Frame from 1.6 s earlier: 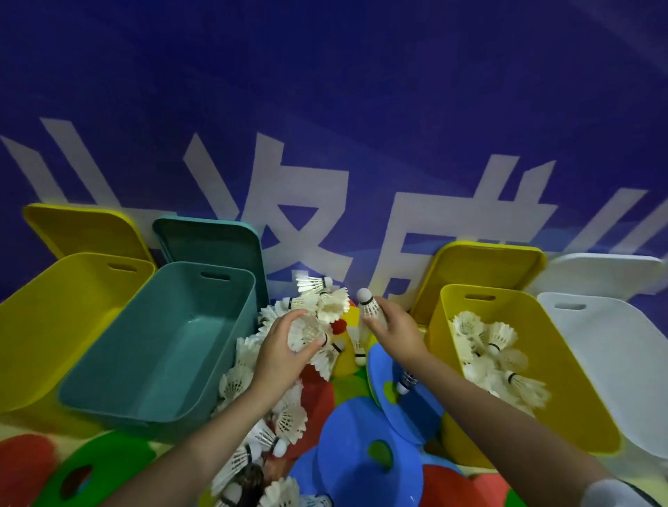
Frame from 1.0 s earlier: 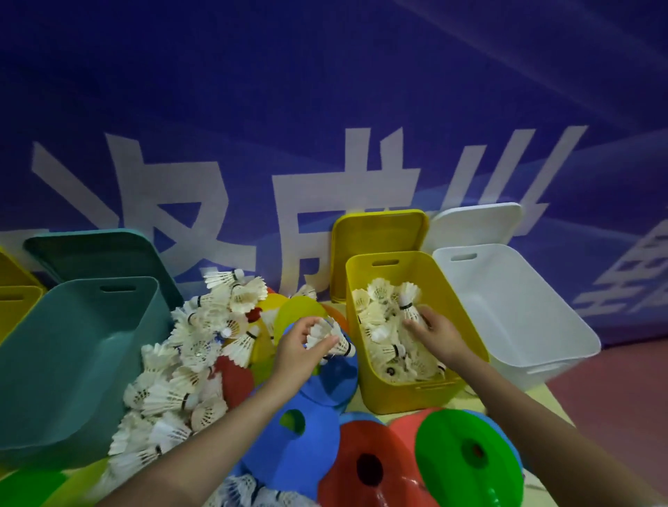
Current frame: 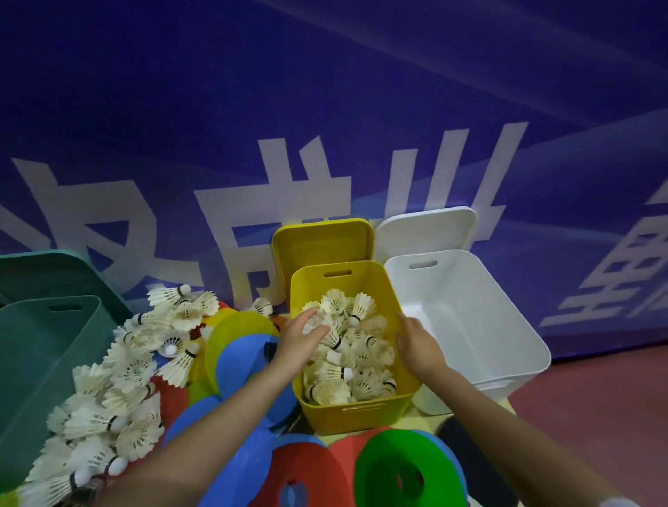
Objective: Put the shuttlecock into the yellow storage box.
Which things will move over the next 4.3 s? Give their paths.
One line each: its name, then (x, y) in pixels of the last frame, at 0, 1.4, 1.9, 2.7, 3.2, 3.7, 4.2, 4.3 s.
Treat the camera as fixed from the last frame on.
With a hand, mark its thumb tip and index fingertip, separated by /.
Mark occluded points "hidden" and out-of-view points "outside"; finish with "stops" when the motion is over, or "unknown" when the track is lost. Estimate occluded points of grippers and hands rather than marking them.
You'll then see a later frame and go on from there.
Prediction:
white feather shuttlecock: hidden outside outside outside outside (48, 472) (236, 331) (262, 320)
white feather shuttlecock: outside outside outside outside (115, 505) (167, 429) (350, 323) (369, 322)
left hand: (328, 322)/(318, 305) (137, 371)/(148, 359) (18, 450)/(30, 433) outside outside (55, 476)/(54, 451) (240, 328)/(245, 316) (265, 316)/(272, 306)
right hand: (397, 332)/(397, 313) (228, 366)/(222, 361) (122, 428)/(128, 416) outside/(124, 475) outside/(116, 472) (147, 450)/(174, 404) (335, 324)/(357, 315) (362, 329)/(380, 319)

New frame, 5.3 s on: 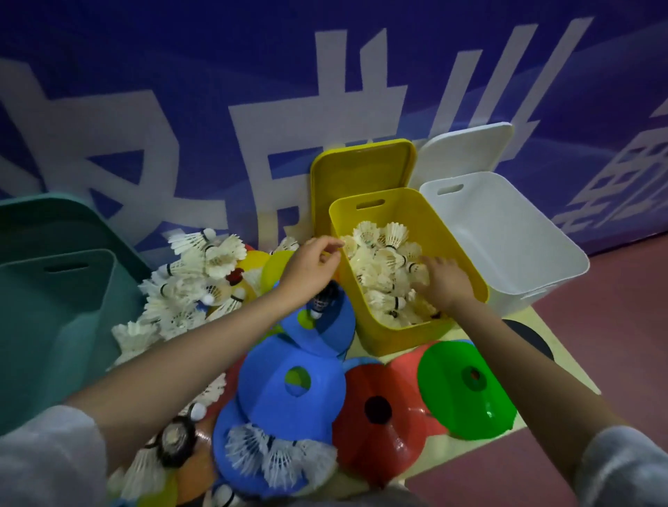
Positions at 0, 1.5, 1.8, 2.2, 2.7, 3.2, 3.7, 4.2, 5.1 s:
white feather shuttlecock: (222, 498) (229, 446) (210, 403) (209, 374) (271, 288) (371, 249) (372, 261) (365, 253) hidden
black shuttlecock: (323, 301) (319, 294) (315, 289) (307, 288) (340, 272) (435, 275) (424, 296) (430, 307) (430, 307)
left hand: (338, 251)/(345, 245) (177, 459)/(190, 459) (185, 433)/(182, 436) (176, 393)/(176, 370) (250, 302)/(255, 287) (368, 249)/(370, 237) (374, 262)/(368, 250) (376, 258)/(372, 239) (285, 302)/(292, 286)
right hand: (412, 283)/(422, 257) (307, 309)/(327, 288) (305, 302)/(332, 278) (294, 298)/(311, 275) (327, 287)/(343, 247) (432, 289)/(435, 264) (418, 301)/(416, 260) (455, 253)/(450, 238) (373, 273)/(360, 265)

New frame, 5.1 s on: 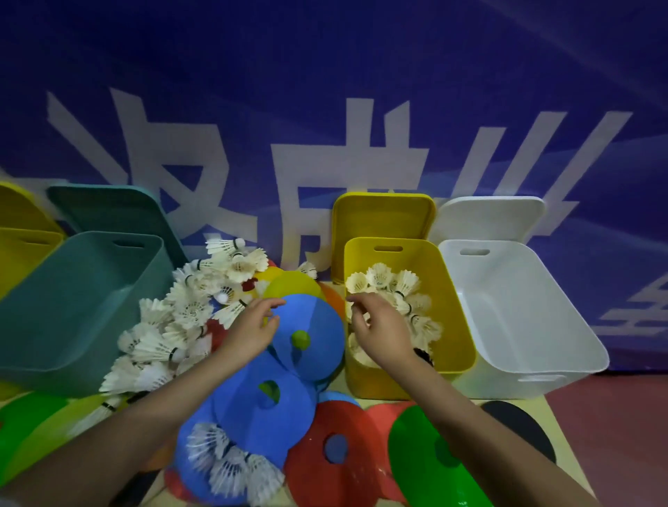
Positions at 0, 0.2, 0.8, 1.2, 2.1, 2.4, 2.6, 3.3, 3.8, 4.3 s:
white feather shuttlecock: hidden hidden hidden hidden (164, 353) (188, 343) (218, 337) (331, 321) (367, 302) (368, 316)
white plastic shuttlecock: (208, 445) (208, 445) (208, 445) (197, 451) (237, 362) (269, 352) (293, 349) (386, 347) hidden hidden
left hand: (275, 314)/(286, 302) (210, 324)/(224, 313) (148, 396)/(166, 362) (165, 393)/(183, 363) (171, 355)/(177, 331) (194, 341)/(199, 320) (223, 335)/(227, 316) (334, 313)/(332, 300) (369, 292)/(369, 287) (377, 321)/(370, 305)
right hand: (355, 307)/(347, 297) (283, 323)/(274, 318) (188, 464)/(187, 415) (194, 469)/(189, 415) (219, 372)/(238, 342) (251, 360)/(284, 327) (275, 358)/(307, 327) (380, 355)/(391, 332) (421, 314)/(426, 302) (451, 317)/(460, 296)

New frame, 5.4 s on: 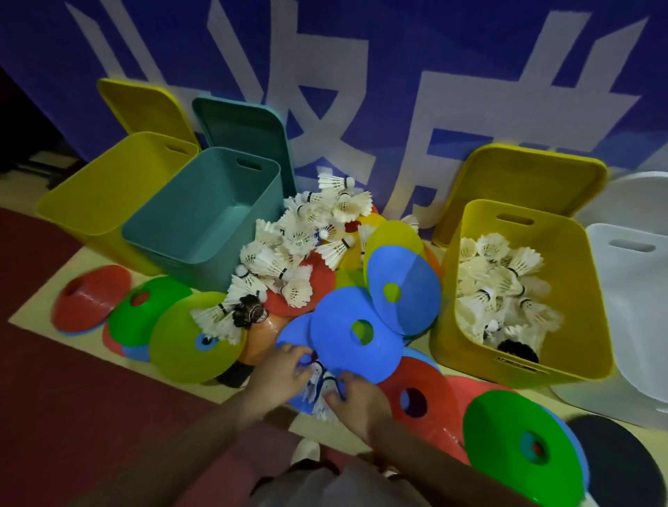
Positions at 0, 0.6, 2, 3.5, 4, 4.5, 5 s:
white plastic shuttlecock: (312, 382) (309, 380) (459, 261) hidden hidden hidden hidden
white plastic shuttlecock: (328, 397) (334, 400) (530, 301) hidden hidden hidden hidden
left hand: (314, 364)/(311, 348) (311, 367)/(313, 355) (469, 264)/(468, 249) (422, 256)/(425, 240) (307, 250)/(313, 237) (308, 252)/(305, 217) (306, 252)/(312, 219)
right hand: (328, 388)/(340, 381) (325, 390)/(331, 401) (519, 307)/(536, 301) (600, 285)/(597, 284) (404, 259)/(395, 258) (337, 248)/(345, 248) (330, 237)/(356, 236)

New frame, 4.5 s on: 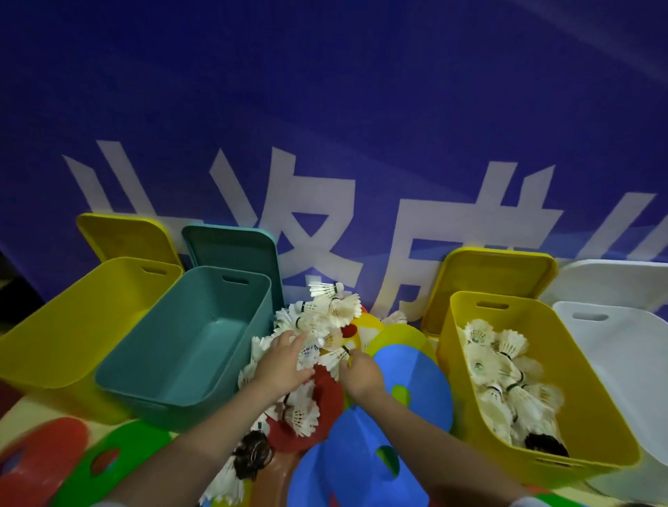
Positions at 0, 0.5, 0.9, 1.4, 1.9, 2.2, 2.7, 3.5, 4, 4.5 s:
white feather shuttlecock: (307, 353) (307, 354) (305, 347) (323, 338) (465, 355) (498, 353) (483, 359) (491, 351) hidden hidden
white feather shuttlecock: (335, 359) (337, 345) (336, 341) (371, 340) (546, 376) (585, 388) (532, 342) (516, 346) hidden hidden
left hand: (313, 367)/(305, 329) (309, 366)/(310, 329) (310, 354)/(309, 324) (331, 345)/(321, 312) (477, 365)/(463, 332) (517, 356)/(493, 329) (486, 369)/(475, 363) (497, 352)/(490, 340) (393, 353)/(394, 337) (263, 390)/(271, 373)
right hand: (343, 358)/(348, 355) (329, 345)/(354, 340) (327, 341)/(335, 343) (369, 333)/(379, 321) (554, 369)/(555, 359) (600, 387)/(589, 369) (545, 345)/(533, 326) (522, 340)/(516, 328) (452, 353)/(441, 338) (316, 404)/(315, 392)

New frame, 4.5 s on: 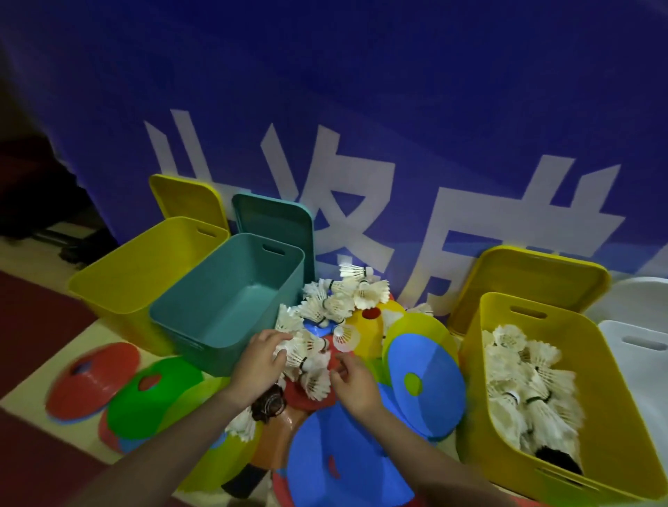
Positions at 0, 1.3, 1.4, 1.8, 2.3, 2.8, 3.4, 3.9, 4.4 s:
white feather shuttlecock: (289, 352) (365, 333) (389, 338) (500, 355) (523, 370) (521, 387) (516, 382) hidden hidden
white feather shuttlecock: (316, 381) (422, 335) (457, 337) (617, 383) (597, 388) (595, 387) (586, 384) (550, 353) hidden
left hand: (283, 349)/(292, 336) (371, 338)/(379, 312) (396, 341)/(402, 314) (509, 359)/(503, 325) (537, 377)/(524, 345) (531, 382)/(522, 370) (514, 370)/(509, 364) (509, 373)/(507, 364) (482, 353)/(480, 340)
right hand: (328, 371)/(330, 362) (415, 346)/(433, 335) (448, 348)/(467, 340) (600, 392)/(629, 390) (587, 389)/(607, 380) (585, 390)/(605, 380) (581, 385)/(597, 378) (523, 361)/(532, 339) (551, 348)/(559, 337)

